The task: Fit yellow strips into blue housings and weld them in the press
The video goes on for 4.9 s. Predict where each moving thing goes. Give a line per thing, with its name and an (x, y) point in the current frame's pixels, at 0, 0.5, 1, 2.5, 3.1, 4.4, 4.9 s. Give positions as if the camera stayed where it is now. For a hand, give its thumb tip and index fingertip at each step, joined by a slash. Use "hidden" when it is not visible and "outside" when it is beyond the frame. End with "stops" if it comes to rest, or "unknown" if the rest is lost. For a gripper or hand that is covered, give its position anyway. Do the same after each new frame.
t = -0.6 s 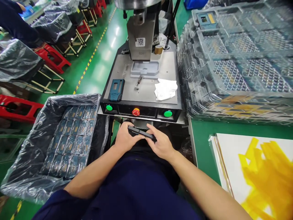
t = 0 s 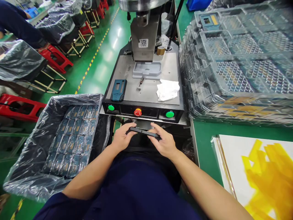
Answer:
blue housing with yellow strip: (144, 132) (143, 131) (143, 135) (226, 36) (218, 43) stops
blue plastic housing: (119, 90) (119, 90) (119, 90) (119, 90) (119, 90) (119, 88) (116, 104)
left hand: (135, 131)/(136, 126) (133, 130)/(134, 126) (132, 128)/(135, 128) (106, 126)/(99, 122) (106, 128)/(99, 122) (125, 99)/(117, 91) (106, 104)/(117, 99)
right hand: (151, 135)/(149, 123) (150, 134)/(154, 119) (150, 128)/(148, 130) (225, 40)/(251, 35) (214, 42)/(232, 40) (270, 152)/(269, 146) unknown

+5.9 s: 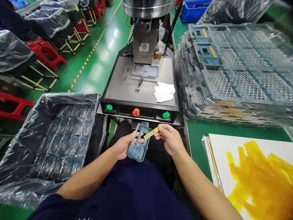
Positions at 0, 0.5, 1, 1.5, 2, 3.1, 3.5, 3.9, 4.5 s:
blue plastic housing: (139, 143) (144, 143) (145, 139) (142, 132) (136, 114) (148, 71) (143, 71) (146, 70) (146, 70)
yellow strip: (151, 133) (149, 132) (143, 132) (138, 131) (130, 115) (145, 74) (141, 72) stops
left hand: (138, 132)/(143, 135) (139, 130)/(148, 135) (139, 130)/(150, 132) (136, 127)/(143, 127) (124, 126)/(122, 119) (103, 123)/(99, 123) (102, 123)/(99, 123) unknown
right hand: (158, 126)/(159, 127) (156, 137)/(154, 134) (144, 144)/(139, 142) (140, 146)/(141, 133) (141, 126)/(140, 108) (153, 75)/(152, 71) (145, 76)/(147, 72) (152, 110)/(150, 106) (166, 116)/(162, 118)

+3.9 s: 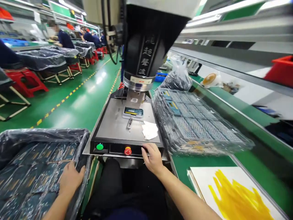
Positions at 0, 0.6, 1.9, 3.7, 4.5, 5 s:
blue plastic housing: (133, 112) (133, 112) (133, 112) (131, 111) (133, 184) (133, 181)
yellow strip: (131, 113) (131, 113) hidden hidden (134, 181) (134, 180)
right hand: (143, 148)/(141, 144) (154, 153)/(150, 155) (156, 151)/(152, 151) (134, 113)/(135, 115) (135, 175)/(140, 180) (138, 178)/(136, 177)

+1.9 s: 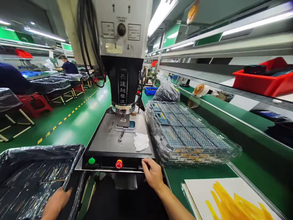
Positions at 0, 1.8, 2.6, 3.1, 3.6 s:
blue plastic housing: (128, 125) (122, 124) (121, 200) stops
left hand: (70, 187)/(67, 190) (73, 185)/(72, 189) (116, 189)/(116, 182) (119, 191)/(118, 190) (119, 192)/(116, 182)
right hand: (144, 161)/(141, 162) (126, 126)/(126, 128) (124, 189)/(129, 196) (128, 195)/(127, 193) (127, 204)/(122, 186)

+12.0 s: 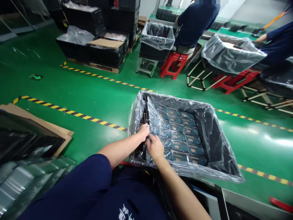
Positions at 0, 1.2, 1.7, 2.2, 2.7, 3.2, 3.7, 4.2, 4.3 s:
cardboard sheet with wrapped housings: (167, 133) (168, 132) (170, 133) (171, 131) (171, 131) (170, 131) (167, 129) (168, 128) (169, 127)
right hand: (149, 139)/(147, 136) (150, 130)/(150, 128) (154, 130)/(153, 129) (154, 130)/(155, 130) (155, 131)/(155, 130) (161, 129)/(161, 127) (165, 127)/(166, 126) (170, 125)/(169, 124) (170, 124)/(170, 125)

